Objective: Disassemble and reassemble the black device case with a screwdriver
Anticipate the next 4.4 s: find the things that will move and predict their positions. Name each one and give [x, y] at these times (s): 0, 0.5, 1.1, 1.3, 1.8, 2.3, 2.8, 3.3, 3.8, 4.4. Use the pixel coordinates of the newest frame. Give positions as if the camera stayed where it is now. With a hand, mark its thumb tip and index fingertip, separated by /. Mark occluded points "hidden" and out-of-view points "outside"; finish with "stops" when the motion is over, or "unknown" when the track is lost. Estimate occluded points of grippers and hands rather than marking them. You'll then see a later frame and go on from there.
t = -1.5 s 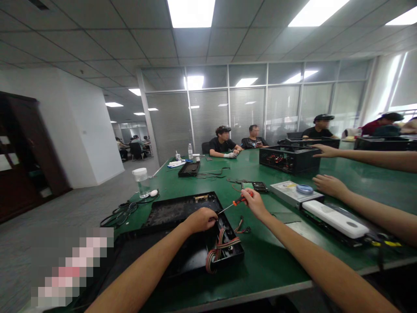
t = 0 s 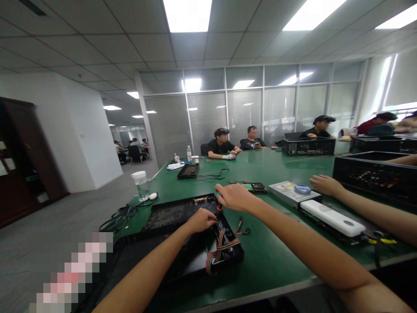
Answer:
orange and black screwdriver: [220, 208] [218, 208] [239, 188] [233, 187] [235, 233] [257, 280] [229, 234] [235, 216] [230, 210] [234, 205]
black case half with ribbon cables: [176, 253] [176, 253] [176, 253] [176, 253] [176, 253] [177, 258] [174, 235] [174, 213] stops
black case half with small circuit strip: [182, 213] [182, 213] [182, 213] [182, 213] [182, 213] [186, 211] [180, 199] [176, 245] [179, 248] [178, 253]
left hand: [215, 223]/[218, 224] [214, 223]/[218, 224] [214, 224]/[217, 224] [215, 223]/[217, 222] [191, 238]/[190, 238] [184, 224]/[185, 224] [179, 214]/[183, 210] [173, 271]/[177, 270] [183, 280]/[182, 274] [220, 233]/[222, 235]
right hand: [218, 197]/[222, 193] [210, 196]/[219, 195] [247, 185]/[244, 191] [240, 192]/[239, 193] [228, 236]/[232, 236] [246, 268]/[242, 268] [230, 234]/[226, 232] [238, 211]/[228, 204] [225, 213]/[228, 221] [229, 210]/[233, 217]

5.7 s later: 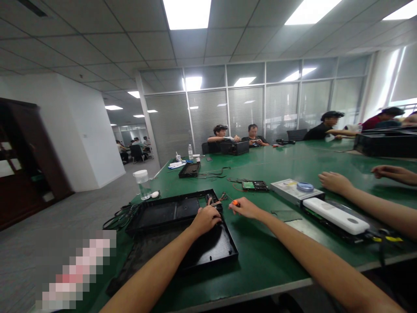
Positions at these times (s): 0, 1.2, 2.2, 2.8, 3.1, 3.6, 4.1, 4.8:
orange and black screwdriver: [235, 203] [236, 202] [230, 206] [229, 208] [219, 207] [219, 207] [240, 190] [239, 206]
left hand: [221, 221]/[222, 222] [221, 221]/[221, 223] [221, 222]/[222, 221] [220, 223]/[221, 222] [220, 223]/[221, 222] [219, 223]/[220, 222] [220, 220]/[222, 222] [213, 215]/[208, 212]
right hand: [231, 207]/[235, 215] [231, 206]/[236, 213] [235, 195]/[235, 196] [230, 198]/[232, 199] [217, 198]/[218, 195] [215, 198]/[222, 196] [251, 185]/[250, 192] [231, 213]/[235, 215]

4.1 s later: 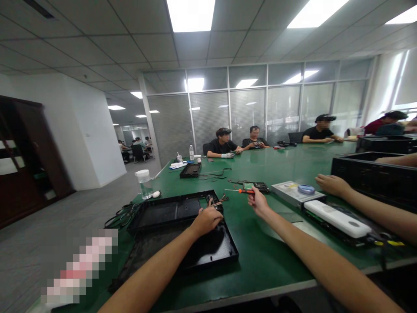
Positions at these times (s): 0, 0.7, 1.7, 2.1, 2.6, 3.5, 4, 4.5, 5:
orange and black screwdriver: [241, 191] [240, 207] [221, 220] [249, 206] [258, 194] [230, 210] [229, 208] [232, 206] [235, 197]
black case half with ribbon cables: [176, 211] [176, 211] [176, 209] [182, 248] stops
black case half with small circuit strip: [179, 250] [179, 250] [191, 225] [186, 208] stops
left hand: [221, 220]/[223, 222] [214, 215]/[209, 212] [185, 228]/[186, 223] [181, 283]/[183, 273] [191, 224]/[194, 218] [197, 219]/[200, 220] [217, 215]/[221, 216] [221, 219]/[223, 220] [220, 221]/[224, 221]
right hand: [253, 186]/[251, 193] [233, 213]/[236, 216] [223, 224]/[219, 218] [250, 204]/[242, 198] [252, 196]/[254, 202] [227, 213]/[224, 213] [227, 211]/[225, 209] [229, 208]/[232, 211] [241, 208]/[239, 201]

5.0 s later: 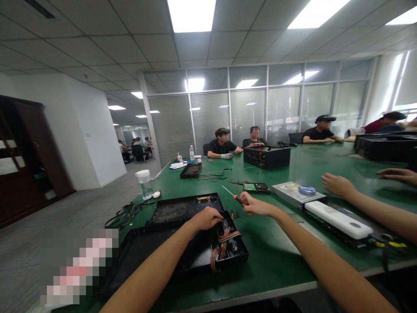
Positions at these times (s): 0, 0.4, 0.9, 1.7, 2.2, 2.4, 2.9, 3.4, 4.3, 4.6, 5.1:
orange and black screwdriver: [236, 197] [237, 205] [234, 208] [228, 209] [221, 206] [221, 207] [238, 192] [237, 185] [253, 277] [229, 231] [239, 217]
black case half with ribbon cables: [179, 250] [179, 250] [179, 250] [179, 250] [179, 250] [179, 250] [179, 250] [179, 250] [187, 255] [180, 236] [177, 214]
black case half with small circuit strip: [186, 210] [186, 210] [186, 210] [186, 210] [186, 210] [186, 210] [186, 210] [186, 210] [191, 208] [194, 201] [185, 253]
left hand: [221, 221]/[224, 221] [220, 222]/[223, 221] [221, 222]/[224, 221] [221, 222]/[223, 222] [220, 222]/[222, 222] [220, 222]/[221, 223] [220, 222]/[223, 221] [190, 238]/[188, 237] [193, 220]/[193, 218] [193, 215]/[192, 213] [189, 279]/[187, 279]
right hand: [241, 208]/[239, 201] [245, 191]/[245, 197] [240, 199]/[241, 201] [229, 199]/[234, 199] [214, 196]/[220, 194] [217, 195]/[221, 195] [250, 189]/[249, 196] [240, 195]/[242, 194] [257, 270]/[256, 272] [235, 233]/[232, 233] [237, 213]/[231, 209]

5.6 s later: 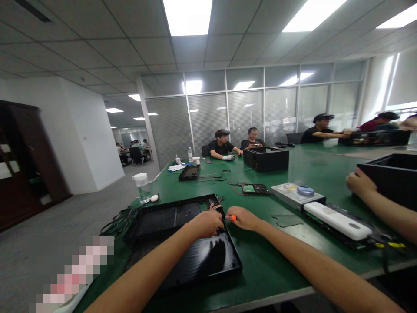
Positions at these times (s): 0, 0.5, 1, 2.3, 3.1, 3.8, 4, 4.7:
orange and black screwdriver: [233, 217] [234, 218] [236, 214] [224, 200] [237, 207] [236, 209] [234, 210] [232, 213]
left hand: [217, 235]/[222, 231] [222, 234]/[221, 235] [221, 229]/[224, 227] stops
right hand: [228, 219]/[229, 220] [229, 217]/[229, 220] [230, 214]/[231, 218] [235, 204]/[234, 200] [243, 191]/[242, 197] [241, 193]/[241, 199] [239, 195]/[239, 200] [235, 204]/[236, 205]

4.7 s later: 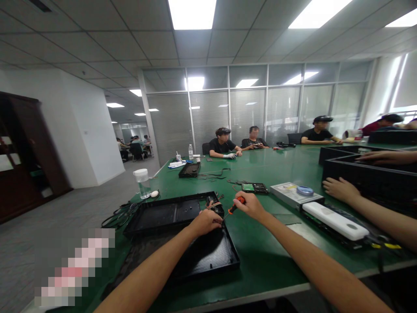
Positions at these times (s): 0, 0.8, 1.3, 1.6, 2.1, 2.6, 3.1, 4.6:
orange and black screwdriver: [231, 210] [225, 211] [225, 210] [224, 211] [222, 206] [221, 201] [219, 197] [233, 179]
left hand: [221, 228]/[224, 225] [221, 227]/[223, 227] [221, 227]/[222, 228] [221, 228]/[223, 228] [221, 226]/[222, 224] [219, 222]/[220, 221] [216, 219]/[217, 216] [224, 230]/[219, 231]
right hand: [234, 202]/[236, 203] [223, 205]/[228, 206] [221, 203]/[229, 202] [225, 207]/[227, 201] [220, 195]/[224, 195] [219, 188]/[226, 195] [218, 187]/[219, 190] [234, 190]/[236, 188]

